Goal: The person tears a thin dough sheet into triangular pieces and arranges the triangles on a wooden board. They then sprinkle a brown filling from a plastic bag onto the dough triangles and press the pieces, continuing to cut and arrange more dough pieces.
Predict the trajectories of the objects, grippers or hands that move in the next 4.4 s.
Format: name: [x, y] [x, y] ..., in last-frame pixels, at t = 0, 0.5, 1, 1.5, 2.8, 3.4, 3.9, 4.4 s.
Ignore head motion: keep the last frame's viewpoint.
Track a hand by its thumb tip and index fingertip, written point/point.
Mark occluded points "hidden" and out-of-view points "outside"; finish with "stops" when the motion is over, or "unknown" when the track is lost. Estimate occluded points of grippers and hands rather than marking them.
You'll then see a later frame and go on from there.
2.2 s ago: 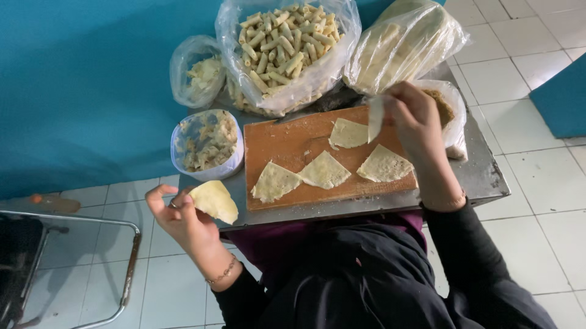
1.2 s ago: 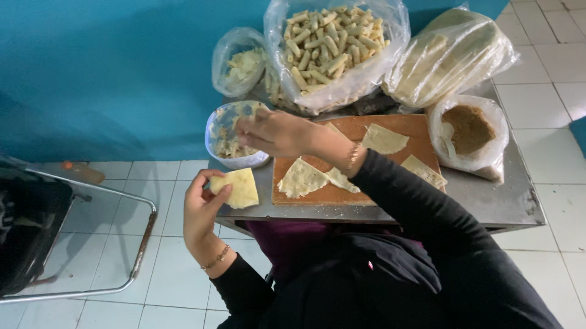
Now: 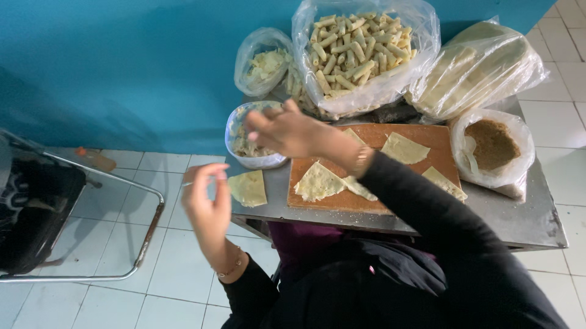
left hand: [222, 174]/[221, 167] [346, 225]/[350, 205] [420, 227]/[424, 200] [410, 223]/[410, 202] [462, 229]/[465, 209] [466, 219]/[466, 200] [503, 222]/[502, 198] [542, 217]/[545, 188]
right hand: [254, 139]/[258, 133] [359, 176]/[342, 176] [422, 196]/[404, 177] [412, 214]/[401, 189] [476, 209]/[459, 188] [477, 208]/[467, 184] [543, 197]/[534, 179] [561, 197]/[552, 165]

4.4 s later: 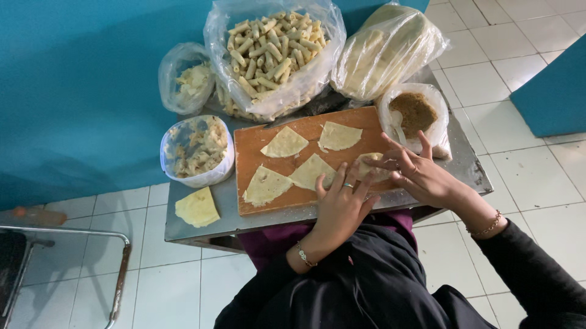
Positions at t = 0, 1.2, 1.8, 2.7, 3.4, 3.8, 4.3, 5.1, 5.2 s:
left hand: [377, 198]/[372, 169] [378, 203]/[374, 177] [346, 170]/[335, 143] [335, 170]/[327, 154] [334, 177]/[325, 160] [308, 178]/[299, 164] [278, 174]/[272, 160] [274, 176]/[271, 162] [273, 173]/[269, 160]
right hand: [393, 173]/[380, 143] [384, 173]/[369, 150] [340, 143]/[334, 115] [330, 158]/[318, 142] [328, 163]/[319, 147] [312, 148]/[308, 140] [282, 163]/[269, 144] [271, 161]/[267, 143] [272, 151]/[268, 135]

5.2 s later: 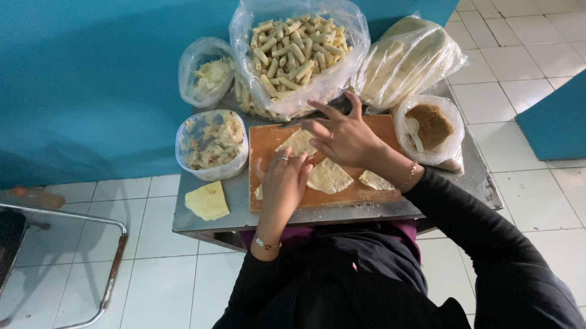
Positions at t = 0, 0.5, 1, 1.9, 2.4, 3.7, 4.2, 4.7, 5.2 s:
small white plastic spoon: [416, 133] [416, 133] [416, 133] [416, 133] [416, 133] [416, 133] [416, 133] [403, 133] [400, 131]
left hand: [310, 164]/[306, 151] [154, 198]/[172, 202] [160, 196]/[179, 203] [170, 193]/[186, 200] [171, 193]/[184, 199] [275, 192]/[280, 196] [319, 178]/[316, 186] stops
right hand: [312, 142]/[307, 127] [242, 181]/[223, 163] [257, 166]/[246, 146] [268, 165]/[244, 158] [257, 138]/[260, 121] [451, 147]/[422, 155] [427, 156]/[445, 154] [409, 149]/[421, 150] [402, 148]/[411, 149]

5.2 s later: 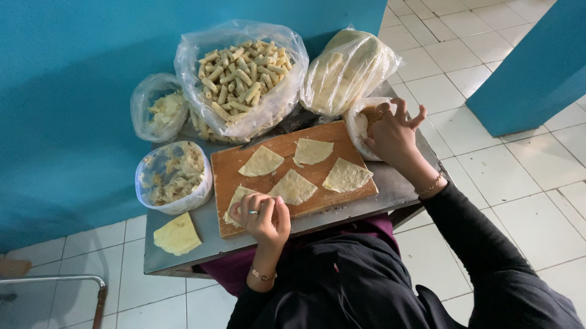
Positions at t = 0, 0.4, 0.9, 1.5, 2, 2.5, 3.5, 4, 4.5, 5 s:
small white plastic spoon: [363, 128] [367, 122] [370, 131] [387, 108] [375, 136] [386, 128] [311, 175] [310, 174] [338, 164] [354, 167]
left hand: [279, 196]/[277, 206] [277, 197]/[276, 205] [278, 195]/[277, 205] [279, 193]/[278, 202] [282, 194]/[282, 204] [285, 193]/[283, 201] [288, 195]/[292, 179] [286, 196]/[291, 183] [291, 195]/[293, 184] [293, 189]/[293, 184]
right hand: [368, 144]/[377, 145] [380, 126]/[389, 126] [377, 132]/[387, 131] [395, 113]/[409, 117] [383, 139]/[391, 135] [403, 128]/[412, 133] [327, 177]/[332, 170] [326, 176]/[332, 171] [356, 169]/[362, 162] [381, 181]/[392, 179]

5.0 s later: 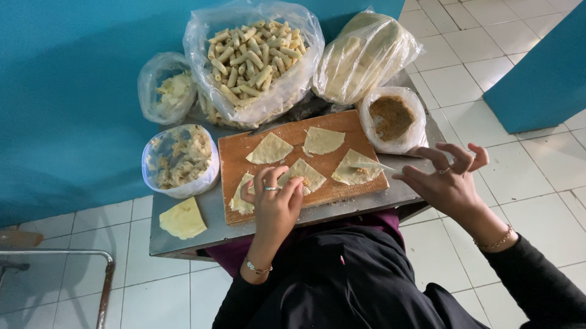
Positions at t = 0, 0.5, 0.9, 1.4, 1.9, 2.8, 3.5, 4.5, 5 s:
small white plastic spoon: [370, 164] [373, 166] [375, 169] [406, 123] [401, 136] [316, 163] [268, 188] [294, 142] [290, 144]
left hand: [300, 186]/[301, 181] [302, 185]/[300, 186] [305, 184]/[301, 183] [303, 186]/[297, 188] [303, 190]/[297, 191] [243, 201]/[245, 192] [248, 210]/[252, 197] [256, 193]/[253, 194] [258, 192]/[255, 194]
right hand: [399, 182]/[412, 181] [403, 185]/[410, 177] [406, 186]/[409, 176] [424, 138]/[447, 137] [410, 137]/[416, 132] [341, 164]/[346, 159] [284, 192]/[289, 181] [307, 146]/[316, 140] [309, 154]/[315, 146]

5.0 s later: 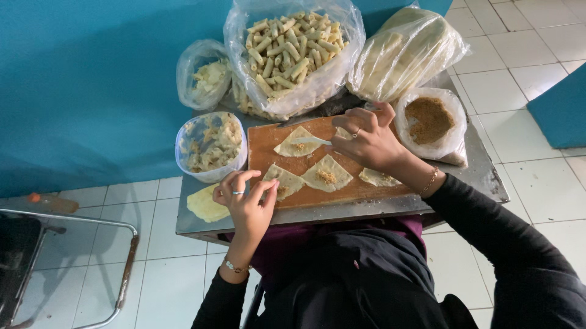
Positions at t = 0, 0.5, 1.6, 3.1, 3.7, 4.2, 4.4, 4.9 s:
small white plastic spoon: [312, 141] [329, 127] [438, 125] [430, 140] [377, 133] [313, 145] stops
left hand: [276, 184]/[272, 186] [310, 183]/[307, 182] [330, 180]/[330, 176] [319, 186]/[320, 183] [292, 184]/[295, 180] [285, 186]/[289, 182] stops
right hand: [330, 153]/[337, 145] [348, 141]/[362, 135] [464, 130]/[471, 126] [444, 141]/[455, 138] [400, 137]/[410, 135] [326, 156]/[336, 150] [324, 162]/[330, 153] [327, 162]/[328, 155]

